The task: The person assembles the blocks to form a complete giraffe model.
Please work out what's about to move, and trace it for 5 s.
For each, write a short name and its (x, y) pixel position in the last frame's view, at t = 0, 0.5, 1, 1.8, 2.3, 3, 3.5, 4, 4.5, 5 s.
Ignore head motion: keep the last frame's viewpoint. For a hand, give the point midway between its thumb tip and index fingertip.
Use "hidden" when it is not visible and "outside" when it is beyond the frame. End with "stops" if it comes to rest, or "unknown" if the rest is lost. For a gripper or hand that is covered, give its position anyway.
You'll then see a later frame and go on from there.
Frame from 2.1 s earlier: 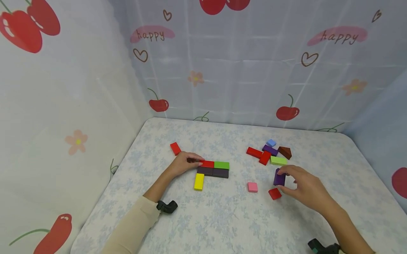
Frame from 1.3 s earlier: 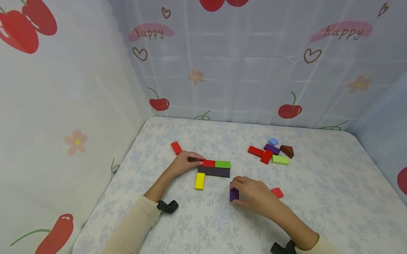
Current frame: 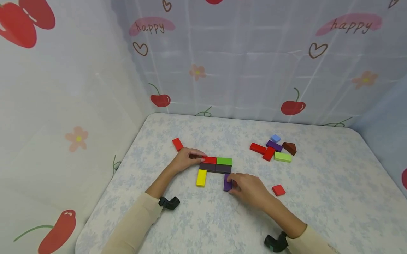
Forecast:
small red square block: (279, 190) (279, 190) (279, 190) (279, 190) (279, 190) (279, 190) (279, 190) (278, 191) (259, 190) (235, 196)
right hand: (230, 189) (230, 186) (232, 188) (233, 186) (248, 173) (278, 176) (281, 192) (280, 194) (264, 195) (240, 200)

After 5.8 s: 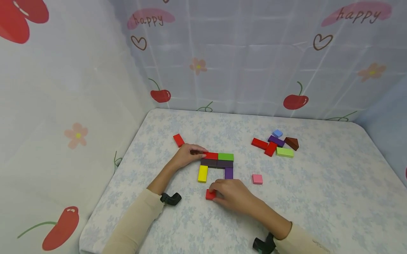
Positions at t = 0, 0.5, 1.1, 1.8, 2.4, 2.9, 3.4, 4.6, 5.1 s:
small red square block: (211, 194) (208, 192) (205, 191) (200, 188) stops
right hand: (213, 197) (212, 196) (207, 195) (204, 192) (203, 190) (203, 191) (213, 185) (262, 181) (258, 182)

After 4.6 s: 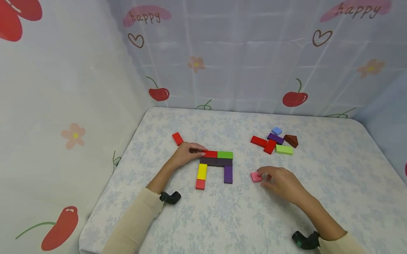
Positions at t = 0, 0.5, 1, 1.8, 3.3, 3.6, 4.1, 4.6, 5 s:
small pink square block: (256, 176) (253, 177) (237, 189) (230, 197) (227, 190) (227, 189) stops
right hand: (261, 180) (258, 180) (243, 192) (233, 200) (230, 192) (230, 192) (231, 191) stops

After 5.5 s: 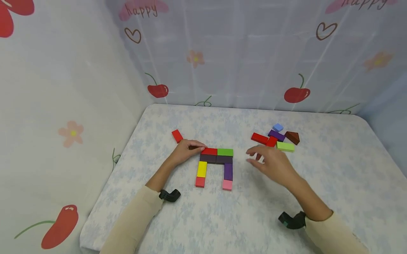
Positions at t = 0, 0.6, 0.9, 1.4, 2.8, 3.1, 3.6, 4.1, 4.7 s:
red rectangular block: (259, 138) (259, 138) (259, 140) (258, 140) (250, 146) (246, 150) (239, 156) stops
right hand: (249, 160) (266, 141) (266, 143) (264, 142) (251, 147) (247, 153) (239, 161) (238, 161) (271, 144)

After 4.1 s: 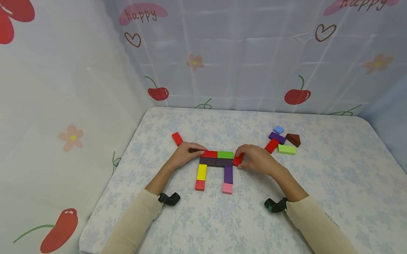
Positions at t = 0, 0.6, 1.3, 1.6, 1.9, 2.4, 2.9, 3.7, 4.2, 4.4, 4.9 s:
red rectangular block: (272, 146) (272, 146) (271, 147) (270, 147) (270, 147) (270, 148) (266, 147) (263, 146) (257, 144) (254, 144) (248, 143)
right hand: (239, 163) (271, 146) (270, 149) (268, 150) (268, 150) (268, 150) (266, 149) (263, 147) (259, 146) (256, 145) (250, 146)

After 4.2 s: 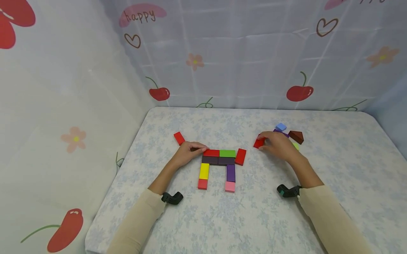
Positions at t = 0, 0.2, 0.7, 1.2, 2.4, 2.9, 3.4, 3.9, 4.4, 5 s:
red rectangular block: (259, 143) (256, 142) (250, 142) (246, 143) stops
light green rectangular block: (296, 145) (296, 145) (296, 145) (296, 145) (296, 145) (296, 145) (296, 145) (296, 145) (296, 145) (287, 150)
right hand: (261, 144) (259, 144) (252, 144) (248, 145) (246, 144) (249, 145) (258, 136) (276, 129) (292, 134) (292, 150)

